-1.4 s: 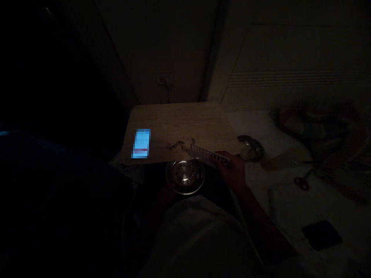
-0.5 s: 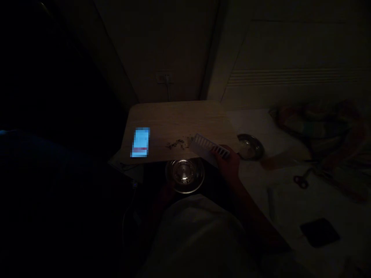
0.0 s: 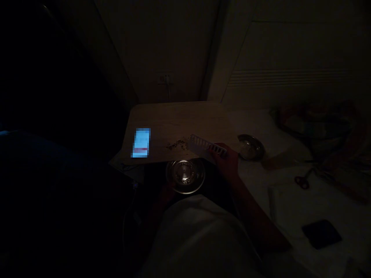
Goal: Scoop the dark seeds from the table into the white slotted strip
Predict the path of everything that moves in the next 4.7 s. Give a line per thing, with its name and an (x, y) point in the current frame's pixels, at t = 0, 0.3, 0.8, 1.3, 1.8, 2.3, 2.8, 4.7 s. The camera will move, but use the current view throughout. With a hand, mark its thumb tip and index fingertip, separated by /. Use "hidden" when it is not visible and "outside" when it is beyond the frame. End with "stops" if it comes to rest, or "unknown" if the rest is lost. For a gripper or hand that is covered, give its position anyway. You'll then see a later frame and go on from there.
white slotted strip: (207, 148) (206, 148) (206, 150) (205, 152) (204, 153) (202, 155) (208, 150) (200, 152)
left hand: (175, 181)/(178, 175) (177, 181)/(178, 172) (176, 182)/(178, 173) (177, 182)/(178, 171) (177, 182)/(178, 167) (177, 182)/(179, 167) (176, 182)/(178, 166) (177, 182)/(179, 170)
right hand: (211, 151)/(211, 148) (212, 151)/(211, 148) (210, 153)/(210, 150) (210, 154)/(209, 152) (210, 155)/(209, 153) (207, 157)/(205, 154) (211, 154)/(211, 151) (205, 153)/(204, 151)

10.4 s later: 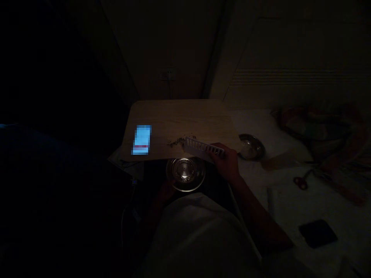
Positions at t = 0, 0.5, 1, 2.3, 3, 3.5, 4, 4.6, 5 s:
right hand: (209, 152)/(208, 149) (207, 154)/(205, 151) (208, 155)/(207, 152) (208, 154)/(206, 151) (207, 154)/(206, 151) (207, 155)/(206, 151) (206, 153)/(205, 151) (210, 147)/(211, 145) (211, 145)/(211, 143)

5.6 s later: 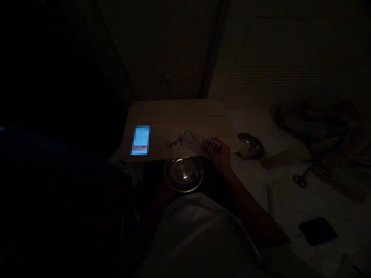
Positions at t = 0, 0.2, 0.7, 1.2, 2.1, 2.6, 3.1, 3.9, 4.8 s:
white slotted strip: (201, 143) (201, 144) (195, 144) (193, 146) (203, 146) (198, 147) (200, 147) (203, 148) (210, 142)
right hand: (205, 145)/(205, 143) (205, 146)/(205, 144) (200, 146)/(199, 144) (198, 148)/(197, 146) (208, 148)/(207, 146) (203, 149)/(202, 147) (204, 150)/(203, 148) (206, 151)/(207, 148) (214, 146)/(215, 144)

